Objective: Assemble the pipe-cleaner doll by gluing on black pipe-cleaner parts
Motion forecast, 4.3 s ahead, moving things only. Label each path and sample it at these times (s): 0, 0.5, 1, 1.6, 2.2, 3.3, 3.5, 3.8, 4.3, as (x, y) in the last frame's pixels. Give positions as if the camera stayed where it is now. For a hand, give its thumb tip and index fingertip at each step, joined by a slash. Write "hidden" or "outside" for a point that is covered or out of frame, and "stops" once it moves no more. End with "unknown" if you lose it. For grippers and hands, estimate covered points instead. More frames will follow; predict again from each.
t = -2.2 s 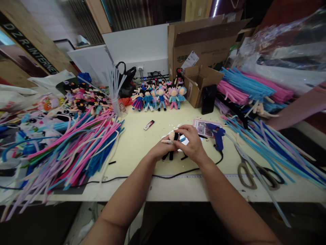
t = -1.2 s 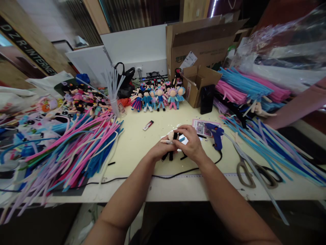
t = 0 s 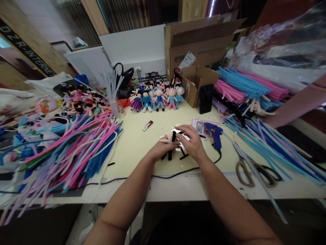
right hand: (177, 135)/(175, 129) (174, 140)/(173, 132) (177, 136)/(175, 129) (174, 141)/(173, 133) (175, 140)/(175, 132) (181, 133)/(181, 124) (183, 131)/(186, 129) (184, 129)/(187, 133) (184, 129)/(185, 132)

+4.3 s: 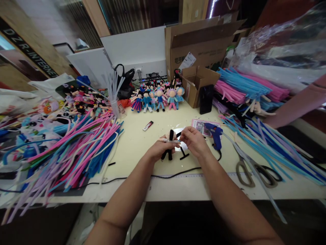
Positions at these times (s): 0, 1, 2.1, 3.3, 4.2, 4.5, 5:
pipe-cleaner doll with black hair and legs: (170, 144) (166, 140) stops
left hand: (178, 145)/(177, 139) (173, 140)/(172, 136) (172, 140)/(169, 138) (174, 141)/(171, 138) (173, 141)/(171, 137) (173, 139)/(171, 135) (171, 141)/(169, 139)
right hand: (183, 129)/(185, 133) (175, 126)/(175, 129) (167, 136)/(167, 137) (168, 137)/(166, 126) (169, 136)/(166, 128) (173, 127)/(172, 127) (166, 135)/(168, 136)

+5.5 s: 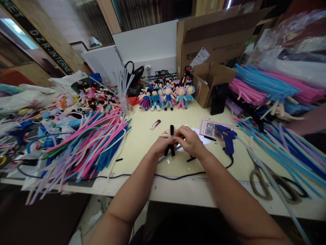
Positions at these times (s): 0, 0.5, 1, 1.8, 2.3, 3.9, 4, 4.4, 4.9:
blue hot glue gun: (228, 135) (228, 135) (228, 135) (228, 135) (228, 135) (228, 135) (229, 135) (238, 131) (200, 125)
left hand: (179, 140)/(176, 138) (180, 139)/(177, 135) (181, 141)/(179, 137) (181, 143)/(180, 139) (179, 138)/(178, 135) (181, 145)/(182, 134) (182, 145)/(181, 136) (179, 139)/(179, 135) (176, 134)/(175, 134)
right hand: (175, 137)/(177, 139) (192, 123)/(187, 119) (176, 136)/(174, 127) (176, 137)/(174, 129) (193, 121)/(193, 117) (228, 145)/(237, 137) (222, 139)/(226, 135) (226, 133)/(226, 130) (195, 128)/(194, 133)

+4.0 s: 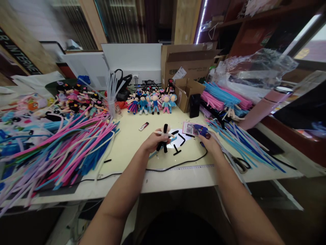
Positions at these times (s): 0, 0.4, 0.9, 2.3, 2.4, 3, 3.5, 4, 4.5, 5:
blue hot glue gun: (203, 131) (208, 126) (182, 122) (184, 124) (185, 124) (184, 125) (184, 125) (184, 125) stops
left hand: (169, 138)/(169, 133) (167, 134)/(166, 132) stops
right hand: (199, 135)/(202, 132) (201, 129)/(201, 127) (179, 125)/(178, 130) (179, 128)/(182, 134) (179, 128)/(183, 134) (179, 128)/(182, 133) (179, 129)/(181, 133) (179, 129)/(181, 131) stops

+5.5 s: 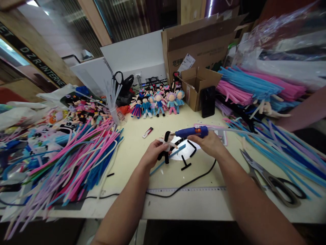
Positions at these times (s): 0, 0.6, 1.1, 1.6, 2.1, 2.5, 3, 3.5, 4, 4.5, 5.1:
blue hot glue gun: (195, 133) (196, 131) (196, 131) (196, 132) (196, 131) (197, 130) (197, 130) (197, 131) (207, 127) (213, 133) (215, 135)
right hand: (188, 136)/(189, 138) (189, 135)/(190, 136) (189, 133)/(193, 140) (189, 135)/(193, 142) (189, 135)/(192, 139) (189, 134)/(191, 138) (189, 134)/(193, 138) (190, 135)/(194, 140) (201, 130)/(202, 130) (208, 137)/(213, 132) (215, 147)/(220, 137)

